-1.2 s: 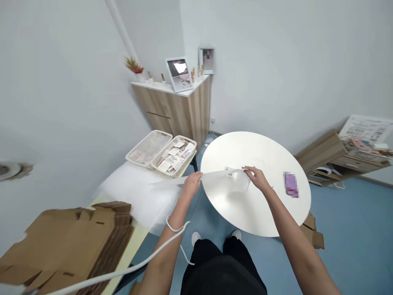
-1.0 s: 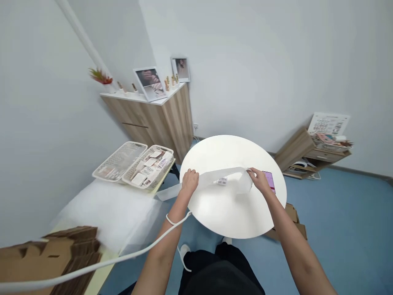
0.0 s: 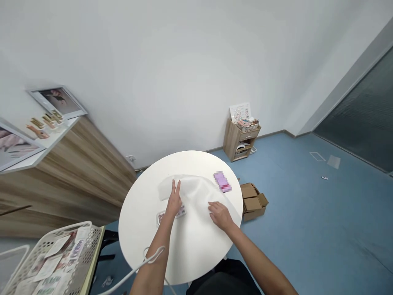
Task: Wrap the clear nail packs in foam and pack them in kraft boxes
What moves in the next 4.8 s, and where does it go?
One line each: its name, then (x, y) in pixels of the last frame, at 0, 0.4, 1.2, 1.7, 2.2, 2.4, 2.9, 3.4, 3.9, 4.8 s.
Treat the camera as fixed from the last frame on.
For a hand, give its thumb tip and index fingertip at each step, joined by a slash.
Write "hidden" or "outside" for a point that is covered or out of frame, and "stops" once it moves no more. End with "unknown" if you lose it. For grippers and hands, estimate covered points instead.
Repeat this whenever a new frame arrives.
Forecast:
white foam sheet: (198, 197) (195, 199) (197, 203) (190, 197) (191, 195) (191, 197) (195, 197) (195, 197) (194, 194) (189, 200)
clear pack of bluish nails: (181, 211) (181, 211) (181, 211) (181, 211) (186, 211) (198, 221) (201, 217) (201, 217) hidden hidden
left hand: (179, 197)/(180, 180) (188, 221)/(191, 206) (198, 239)/(198, 225) (183, 223)/(182, 209) (187, 218)/(183, 206) (199, 227)/(196, 212) (200, 236)/(199, 222) (193, 231)/(195, 231) (200, 227)/(206, 215) (197, 225)/(197, 222)
right hand: (214, 212)/(207, 211) (200, 224)/(201, 221) (206, 221)/(202, 213) (201, 218)/(199, 205) (201, 214)/(197, 203) (205, 205)/(199, 200) (212, 240)/(209, 236) (211, 223)/(209, 222) (206, 206)/(205, 208) (204, 222)/(201, 221)

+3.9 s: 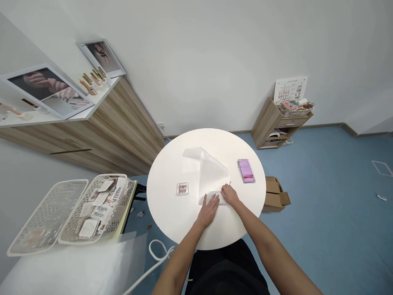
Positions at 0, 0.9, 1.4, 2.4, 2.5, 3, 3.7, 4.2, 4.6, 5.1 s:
white foam sheet: (212, 175) (207, 180) (209, 183) (207, 178) (207, 179) (209, 173) (210, 186) (210, 180) (210, 184) (212, 197)
left hand: (214, 208)/(222, 199) (211, 206)/(212, 203) (206, 201)/(210, 195) (198, 169)/(195, 168) (196, 169)/(193, 165) (209, 208)/(211, 195) (209, 206)/(210, 203) (205, 192)/(208, 188) (209, 202)/(210, 190) (211, 215)/(212, 210)
right hand: (223, 190)/(222, 192) (218, 205)/(215, 203) (215, 200)/(216, 195) (219, 165)/(218, 168) (219, 165)/(220, 166) (214, 199)/(210, 192) (218, 204)/(215, 202) (214, 190)/(212, 188) (213, 201)/(210, 191) (218, 215)/(214, 207)

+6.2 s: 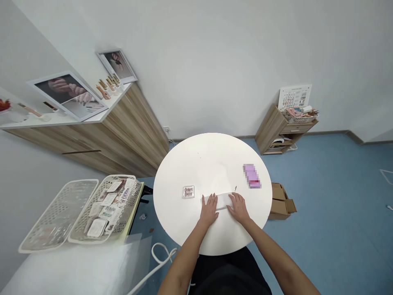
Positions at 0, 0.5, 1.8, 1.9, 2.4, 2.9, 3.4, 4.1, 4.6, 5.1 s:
white foam sheet: (217, 192) (218, 196) (214, 191) (212, 191) (208, 195) (214, 188) (214, 188) (212, 183) (212, 183) (215, 184)
left hand: (218, 211)/(219, 196) (218, 215)/(219, 206) (215, 212)/(219, 197) (213, 212)/(218, 198) (204, 204)/(202, 200) (215, 204)/(217, 199) (212, 206)/(218, 196) (210, 185)/(211, 184) (208, 186)/(209, 179) (183, 207)/(186, 200)
right hand: (228, 205)/(227, 195) (224, 211)/(221, 207) (225, 198)/(224, 195) (222, 200)/(219, 194) (217, 205)/(215, 201) (221, 207)/(215, 202) (224, 209)/(215, 195) (214, 186)/(214, 185) (213, 179)/(214, 176) (196, 189)/(194, 184)

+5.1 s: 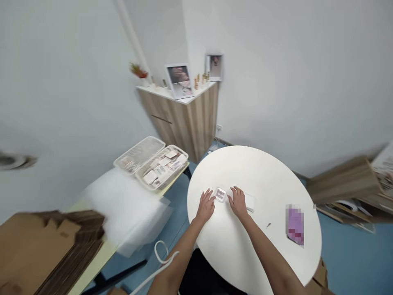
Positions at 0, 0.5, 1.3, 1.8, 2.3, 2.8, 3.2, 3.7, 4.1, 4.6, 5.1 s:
white foam sheet: hidden (120, 207) (109, 210) (127, 199) (214, 187) (240, 200) (224, 198) (228, 193) (227, 194) (226, 199) (224, 199)
clear pack of reddish nails: (220, 195) (220, 195) (220, 195) (220, 195) (220, 195) (220, 195) (214, 193) (206, 191) (199, 189) (221, 214) (220, 219)
left hand: (211, 203)/(216, 198) (138, 234)/(141, 223) (113, 240)/(119, 236) (133, 219)/(133, 206) (196, 188)/(198, 190) (220, 182)/(224, 180) (209, 198)/(206, 184) (213, 197)/(218, 190) (198, 195)/(199, 184) (216, 220)/(224, 209) (217, 233)/(216, 222)
right hand: (230, 195)/(230, 189) (160, 216)/(156, 210) (131, 230)/(121, 221) (162, 196)/(151, 194) (243, 190)/(234, 179) (269, 216)/(263, 202) (237, 233)/(229, 215) (226, 224)/(225, 210) (217, 223)/(219, 209) (229, 241)/(225, 228) (227, 227)/(227, 229)

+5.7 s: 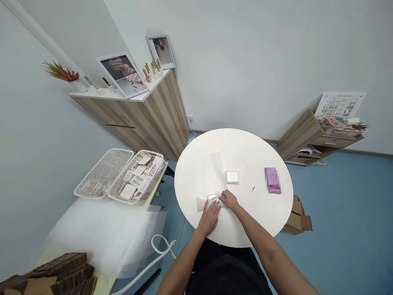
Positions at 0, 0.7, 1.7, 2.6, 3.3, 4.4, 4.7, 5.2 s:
white foam sheet: (211, 184) (212, 184) (210, 183) (209, 192) (208, 187) (208, 191) (204, 192) (203, 197)
clear pack of reddish nails: (212, 200) (213, 200) (210, 197) (211, 209) hidden hidden hidden hidden
left hand: (214, 215)/(221, 205) (209, 207)/(214, 198) (206, 195)/(206, 193) (209, 215)/(212, 203) (206, 194)/(207, 193) (208, 208)/(213, 198) (207, 208)/(212, 199) (197, 209)/(190, 203)
right hand: (220, 197)/(222, 198) (220, 204)/(214, 199) (215, 195)/(215, 191) (216, 215)/(212, 202) (213, 193)/(212, 190) (224, 199)/(223, 198) (216, 208)/(210, 203) (216, 217)/(210, 204)

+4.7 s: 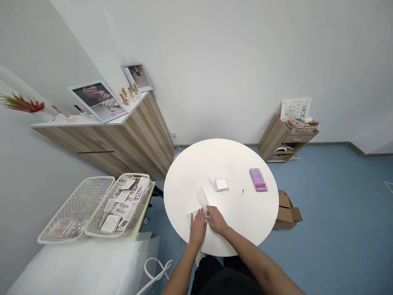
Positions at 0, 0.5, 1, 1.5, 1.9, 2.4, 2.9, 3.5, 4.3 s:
white foam sheet: (198, 205) (197, 211) (202, 207) (203, 206) (199, 198) (199, 197) (204, 184) (211, 184) (211, 184)
left hand: (203, 222)/(206, 211) (193, 225)/(184, 220) (201, 217)/(201, 218) (205, 224)/(208, 209) (201, 206)/(202, 202) (200, 210)/(200, 200) (204, 191)/(205, 182) (204, 203)/(199, 195) outside
right hand: (212, 219)/(205, 215) (213, 228)/(205, 216) (214, 227)/(205, 216) (214, 222)/(205, 213) (204, 204)/(203, 203) (202, 196)/(201, 193) (232, 189)/(229, 185) (250, 186)/(252, 177) (145, 273)/(134, 268)

